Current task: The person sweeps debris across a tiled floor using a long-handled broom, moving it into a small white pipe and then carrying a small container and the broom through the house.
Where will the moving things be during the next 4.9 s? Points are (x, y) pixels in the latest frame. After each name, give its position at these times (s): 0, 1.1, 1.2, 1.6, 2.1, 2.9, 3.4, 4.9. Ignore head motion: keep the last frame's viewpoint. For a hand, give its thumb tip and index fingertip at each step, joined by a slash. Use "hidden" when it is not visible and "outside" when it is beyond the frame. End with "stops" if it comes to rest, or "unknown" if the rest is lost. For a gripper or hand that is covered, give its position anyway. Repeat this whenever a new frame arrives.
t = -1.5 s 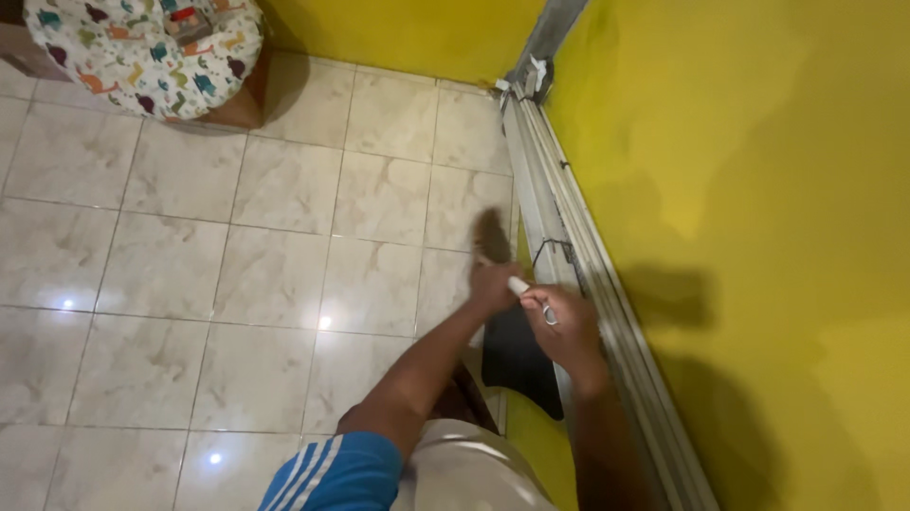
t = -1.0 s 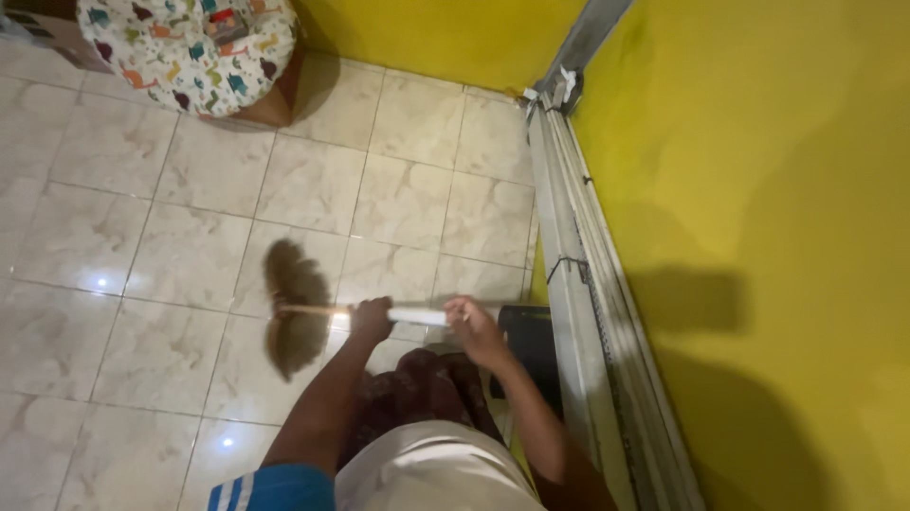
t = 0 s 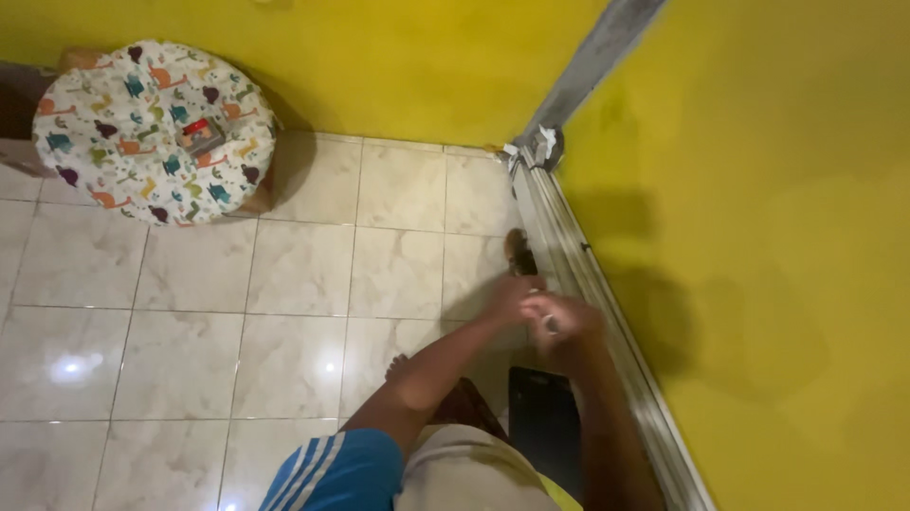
long-handled straw broom with white grip: (529, 284) (466, 200) (505, 178) (570, 124) (453, 150) (489, 23) (363, 46) outside
left hand: (540, 302)/(542, 287) (508, 213)/(508, 204) (550, 193)/(547, 186) (593, 152)/(591, 143) (485, 167)/(480, 164) (532, 53)/(535, 50) (404, 77)/(403, 67) (404, 2)/(395, 6)
right hand: (527, 310)/(526, 303) (621, 121)/(606, 121) (651, 102)/(660, 96) (629, 82)/(628, 85) (563, 99)/(558, 108) outside outside/(409, 4) outside

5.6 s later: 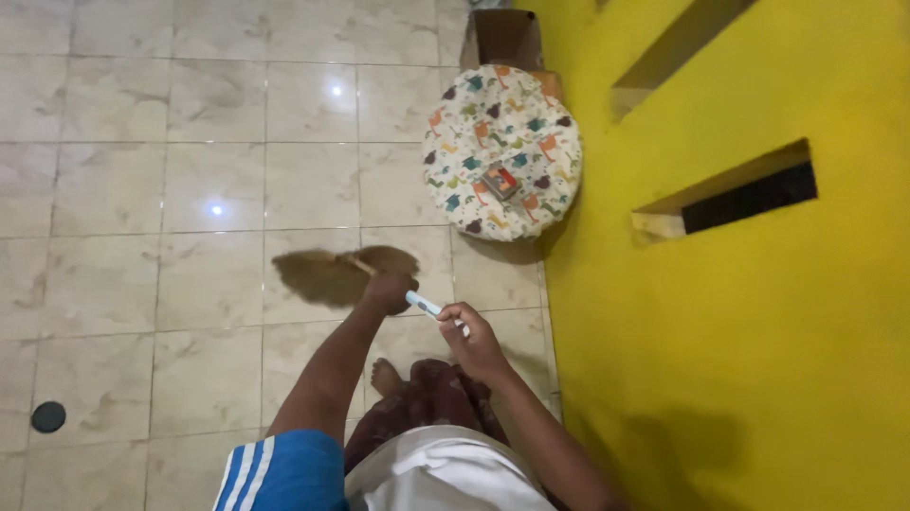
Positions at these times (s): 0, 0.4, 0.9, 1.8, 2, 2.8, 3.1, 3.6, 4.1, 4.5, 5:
long-handled straw broom with white grip: (381, 278) (335, 249) (313, 336) (341, 124) (344, 76) (397, 91) (390, 55) outside (154, 189) (140, 354) (130, 196)
left hand: (408, 302)/(410, 299) (384, 267)/(373, 269) (404, 322)/(405, 313) (387, 146)/(378, 145) (391, 105)/(379, 109) (434, 104)/(427, 102) (424, 90)/(416, 89) (383, 49)/(370, 53) (234, 173)/(226, 170) (199, 322)/(189, 323) (203, 185)/(197, 181)
right hand: (442, 325)/(441, 323) (393, 325)/(394, 322) (422, 293)/(417, 295) (361, 142)/(370, 146) (377, 122)/(388, 122) outside/(397, 6) (385, 58)/(396, 65) (352, 14)/(367, 9) outside (141, 251)/(161, 268) (117, 138)/(128, 152)

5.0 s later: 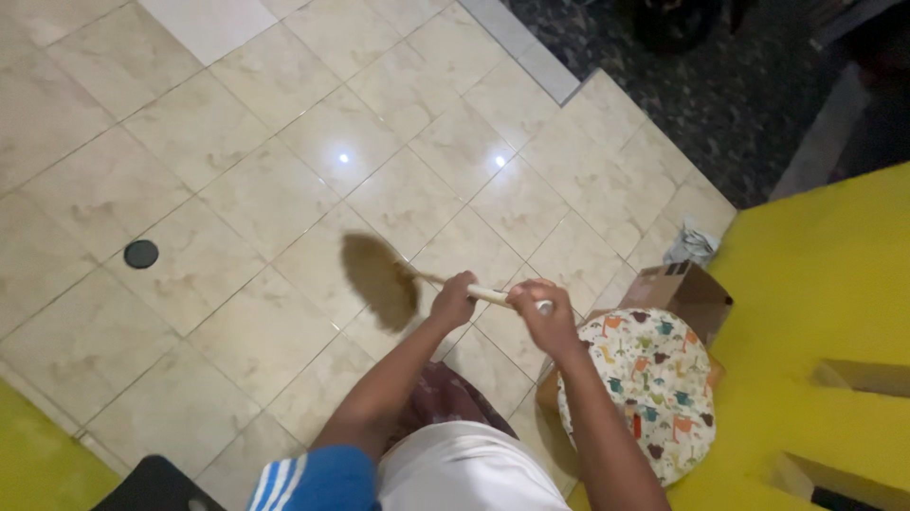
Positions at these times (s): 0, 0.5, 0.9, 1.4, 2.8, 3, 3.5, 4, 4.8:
long-handled straw broom with white grip: (446, 284) (485, 245) (408, 261) (366, 228) (369, 71) (305, 90) (377, 0) outside outside
left hand: (476, 292)/(474, 286) (499, 279)/(499, 264) (456, 276)/(450, 268) (391, 238)/(387, 231) (401, 102)/(400, 95) (343, 117)/(342, 106) (408, 46)/(408, 41) outside (342, 13)/(339, 2)
right hand: (517, 293)/(510, 303) (475, 340)/(506, 345) (572, 215)/(568, 249) (447, 188)/(442, 202) (488, 5)/(478, 37) (388, 44)/(394, 61) outside outside outside

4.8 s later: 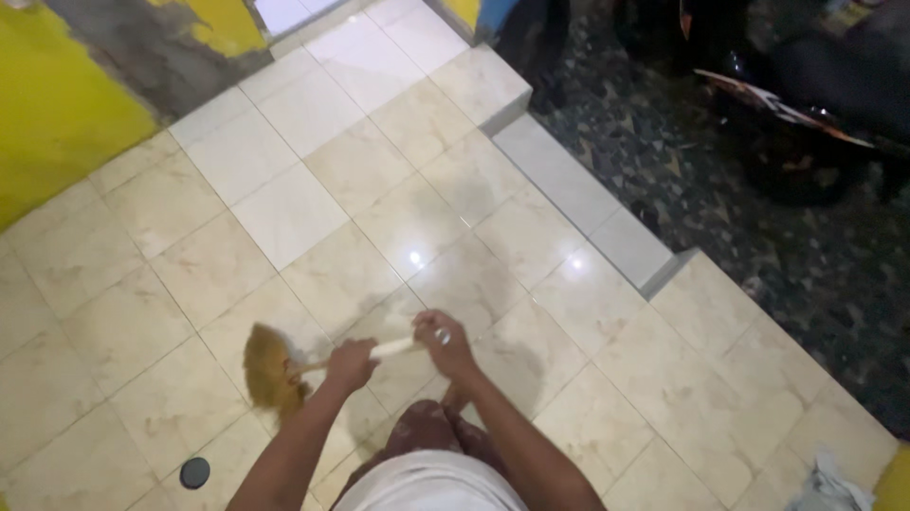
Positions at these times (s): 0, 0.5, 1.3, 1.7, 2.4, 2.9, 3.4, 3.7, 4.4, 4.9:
long-handled straw broom with white grip: (341, 361) (509, 272) (437, 220) (317, 213) (450, 117) (402, 62) (330, 88) (401, 59) outside outside
left hand: (379, 361)/(377, 346) (528, 284)/(531, 274) (476, 249)/(475, 239) (363, 232)/(361, 225) (471, 172)/(471, 167) (452, 121)/(456, 109) (370, 121)/(368, 114) (427, 100)/(423, 93) (531, 38)/(531, 32) outside
right hand: (419, 326)/(415, 323) (540, 269)/(531, 263) (560, 186)/(567, 172) (408, 167)/(408, 164) (396, 115)/(384, 103) outside (409, 43)/(410, 47) (457, 20)/(458, 24) outside outside

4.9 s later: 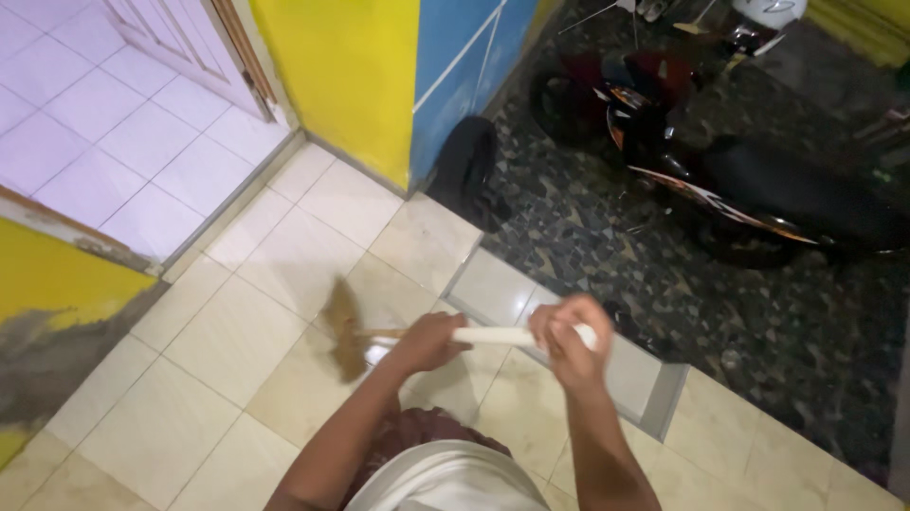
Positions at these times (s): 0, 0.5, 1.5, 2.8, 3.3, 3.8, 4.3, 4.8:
long-handled straw broom with white grip: (424, 334) (335, 248) (507, 220) (583, 258) (648, 228) (583, 234) (632, 207) (632, 230)
left hand: (472, 351)/(465, 337) (372, 274)/(369, 264) (542, 266)/(525, 264) (586, 297)/(588, 293) (650, 281)/(649, 272) (587, 276)/(590, 269) (624, 247)/(619, 241) (631, 280)/(633, 274)
right hand: (559, 321)/(559, 321) (416, 243)/(413, 253) (541, 242)/(545, 237) (649, 272)/(640, 269) (783, 260)/(770, 266) (636, 235)/(629, 230) (610, 232)/(609, 225) (747, 282)/(723, 281)

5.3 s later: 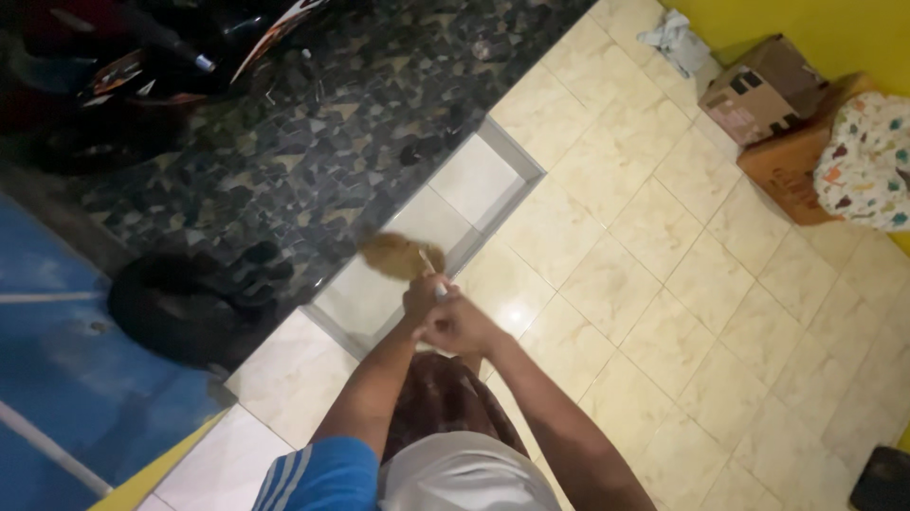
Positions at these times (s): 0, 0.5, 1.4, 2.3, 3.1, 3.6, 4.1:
long-handled straw broom with white grip: (431, 275) (466, 246) outside (668, 342) (827, 408) (687, 195) (768, 221)
left hand: (456, 290)/(449, 287) (485, 277)/(477, 264) outside (644, 362)/(649, 359) (766, 435)/(777, 427) (653, 225)/(656, 222) (747, 269)/(736, 256)
right hand: (420, 332)/(433, 333) (543, 365)/(554, 367) outside (765, 500)/(753, 485) (899, 426)/(909, 420) (737, 284)/(734, 278) outside

